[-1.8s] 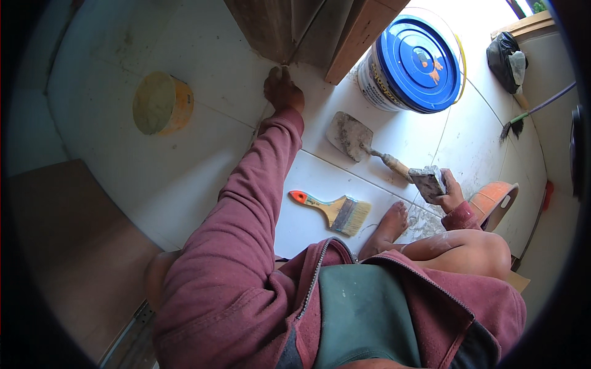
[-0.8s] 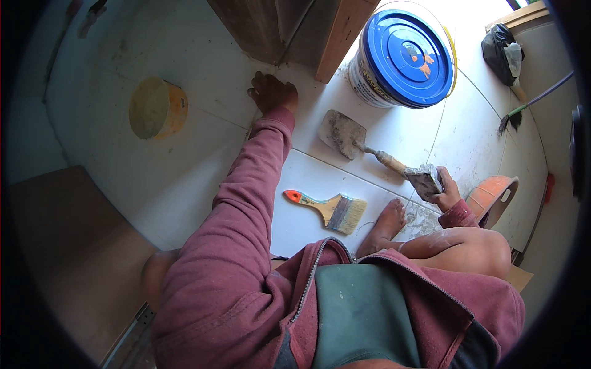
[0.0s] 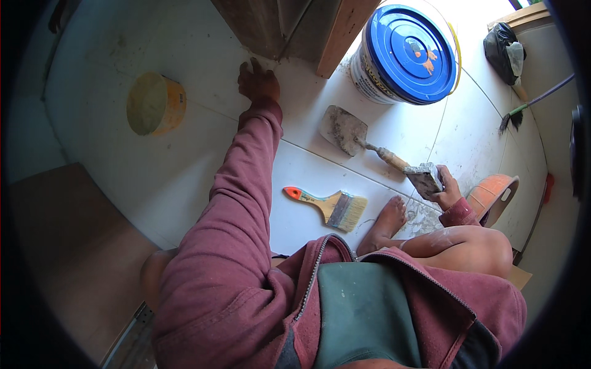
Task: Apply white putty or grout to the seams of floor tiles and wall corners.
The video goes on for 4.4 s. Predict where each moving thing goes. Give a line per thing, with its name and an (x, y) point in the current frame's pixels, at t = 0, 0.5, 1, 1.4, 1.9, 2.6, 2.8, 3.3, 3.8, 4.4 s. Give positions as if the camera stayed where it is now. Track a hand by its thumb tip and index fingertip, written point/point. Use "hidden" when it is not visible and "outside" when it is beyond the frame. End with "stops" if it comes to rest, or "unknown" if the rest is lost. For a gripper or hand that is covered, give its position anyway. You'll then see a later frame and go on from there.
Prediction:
left hand: (268, 73)/(255, 60) (291, 76)/(277, 61) (290, 87)/(275, 68) (288, 85)/(276, 66) (279, 87)/(262, 69) (301, 69)/(270, 59) (306, 74)/(277, 60) (295, 82)/(279, 60) (302, 73)/(275, 62) (287, 70)/(264, 63)

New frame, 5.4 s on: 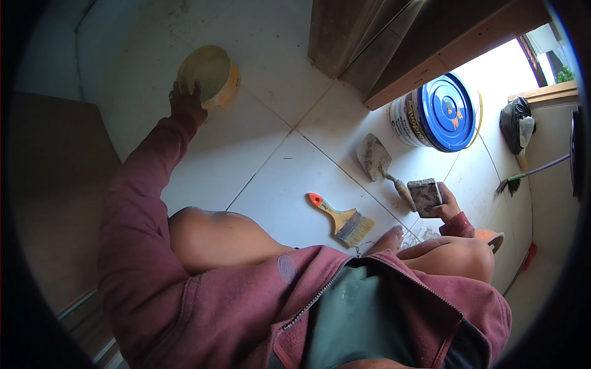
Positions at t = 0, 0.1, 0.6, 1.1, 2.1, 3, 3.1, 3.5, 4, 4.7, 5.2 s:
yellow plastic tub of white putty: (209, 77) (209, 77) (209, 77) (209, 77) (209, 77) (209, 77) (209, 77) (209, 77) (209, 77) (276, 215) (222, 270)
putty-smeared rectangular grout float: (426, 197) (431, 192) (357, 147) (306, 121) (246, 237) (312, 128) (310, 122) (317, 125) (325, 109) (277, 149) (269, 180)
left hand: (205, 108)/(201, 77) (204, 118)/(195, 90) (214, 131)/(214, 120) (200, 163)/(199, 159) (242, 260)/(231, 257) (221, 263)/(217, 257) (220, 263)/(216, 257) (226, 242)/(222, 233) (229, 241)/(228, 231) (244, 245)/(243, 234) (210, 291)/(208, 282)
right hand: (429, 210)/(431, 189) (437, 206)/(434, 183) (372, 159)/(358, 134) (314, 142)/(312, 113) (263, 245)/(241, 218) (332, 133)/(305, 112) (332, 132)/(305, 112) (337, 127)/(311, 107) (326, 129)/(327, 99) (290, 162)/(288, 135) (287, 177)/(263, 164)

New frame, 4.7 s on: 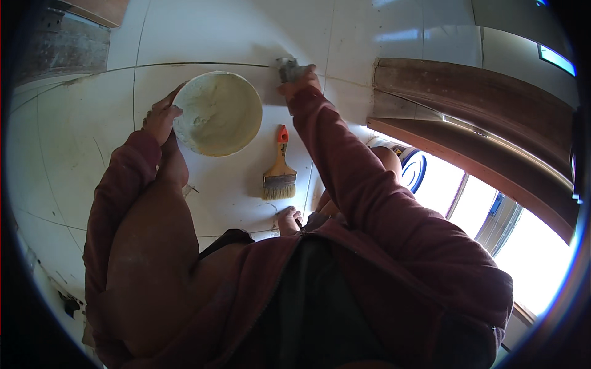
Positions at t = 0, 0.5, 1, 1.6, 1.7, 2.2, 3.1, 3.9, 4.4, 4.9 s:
yellow plastic tub of white putty: (217, 113) (126, 115) (118, 129) (123, 139) (117, 140) (127, 125) (131, 118) (129, 115) (124, 126) (122, 129)
putty-smeared rectangular grout float: (290, 73) (265, 85) (317, 87) (173, 88) (127, 126) (185, 119) (250, 103) (265, 73) (247, 94) (302, 75)
left hand: (175, 110)/(181, 100) (91, 129)/(96, 115) (86, 141)/(99, 133) (92, 137)/(95, 118) (93, 123)/(96, 110) (104, 99)/(104, 95) (106, 88)/(108, 86) (103, 89)/(107, 86) (102, 95)/(108, 92) (90, 99)/(101, 95)
right hand: (287, 91)/(308, 75) (282, 99)/(278, 70) (299, 94)/(321, 80) (173, 117)/(173, 66) (143, 135)/(139, 94) (182, 109)/(175, 111) (252, 86)/(262, 69) (268, 65)/(291, 58) (242, 88)/(245, 70) (311, 79)/(296, 64)

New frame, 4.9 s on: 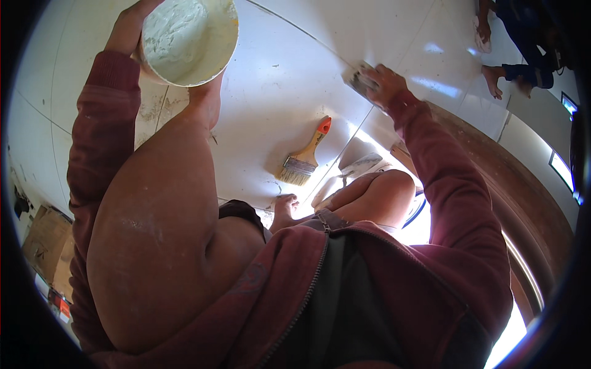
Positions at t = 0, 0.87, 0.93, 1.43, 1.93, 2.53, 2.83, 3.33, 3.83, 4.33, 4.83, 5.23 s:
yellow plastic tub of white putty: (189, 39) (122, 86) (122, 81) (132, 52) (136, 60) (130, 57) (135, 54) (135, 53) (137, 53) (137, 55) stops
putty-smeared rectangular grout float: (363, 82) (296, 79) (300, 69) (362, 87) (251, 100) (287, 66) (214, 41) (190, 57) (307, 49) (321, 51) (307, 27) (335, 56)
left hand: outside (93, 64)/(99, 60) (89, 60)/(95, 56) (97, 45)/(96, 40) (100, 57)/(96, 46) (94, 51)/(93, 43) (104, 39)/(100, 35) (99, 44)/(96, 39) (106, 34)/(102, 28) (105, 34)/(102, 28) (97, 38)/(95, 31) (98, 45)/(95, 37)
right hand: (369, 89)/(363, 70) (306, 64)/(318, 47) (306, 55)/(315, 38) (356, 76)/(356, 60) (259, 88)/(255, 81) (298, 46)/(309, 33) (209, 31)/(220, 8) (193, 37)/(183, 41) (312, 41)/(329, 32) (320, 47)/(339, 40) (310, 24)/(305, 7) (331, 43)/(342, 33)

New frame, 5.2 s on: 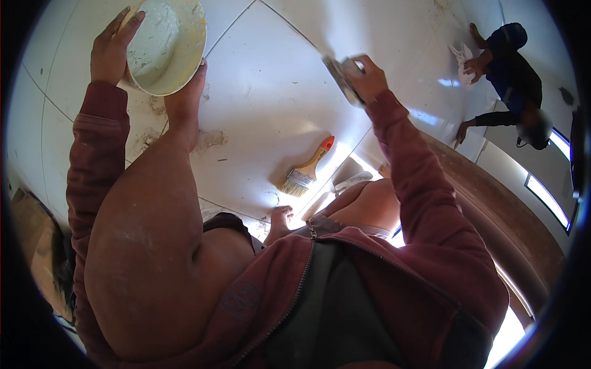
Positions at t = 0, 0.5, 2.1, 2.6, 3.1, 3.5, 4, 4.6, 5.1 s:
yellow plastic tub of white putty: (165, 44) (167, 44) (166, 44) (133, 18) outside outside outside outside outside
putty-smeared rectangular grout float: (344, 80) (303, 70) (322, 41) (282, 55) (324, 59) (299, 60) (304, 63) (340, 86) (356, 69)
left hand: (136, 17)/(129, 11) (140, 15)/(132, 10) (132, 24)/(125, 19) outside outside outside outside outside outside
right hand: (344, 68)/(353, 61) (310, 60)/(324, 45) (314, 30)/(321, 23) (296, 43)/(307, 32) (329, 65)/(327, 47) (311, 57)/(325, 54) (314, 62)/(323, 59) (344, 85)/(348, 79) (356, 61)/(357, 63)

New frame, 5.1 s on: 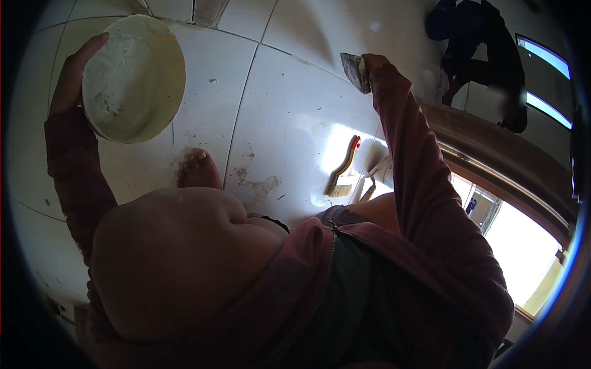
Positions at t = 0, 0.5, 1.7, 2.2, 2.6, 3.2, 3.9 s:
yellow plastic tub of white putty: (134, 79) (137, 76) (150, 78) (146, 83) (147, 79) stops
putty-smeared rectangular grout float: (356, 72) (276, 75) (289, 70) (293, 64) (266, 71) (272, 50) (287, 41)
left hand: (105, 31)/(122, 41) (114, 21)/(130, 31) (127, 26)/(138, 36) (126, 28)/(139, 34) (127, 25)/(139, 35) (127, 25)/(142, 31) (119, 24)/(136, 30)
right hand: (353, 65)/(353, 65) (279, 57)/(281, 54) (291, 61)/(303, 53) (290, 57)/(305, 49) (273, 57)/(284, 45) (283, 44)/(276, 27) (295, 44)/(284, 23)

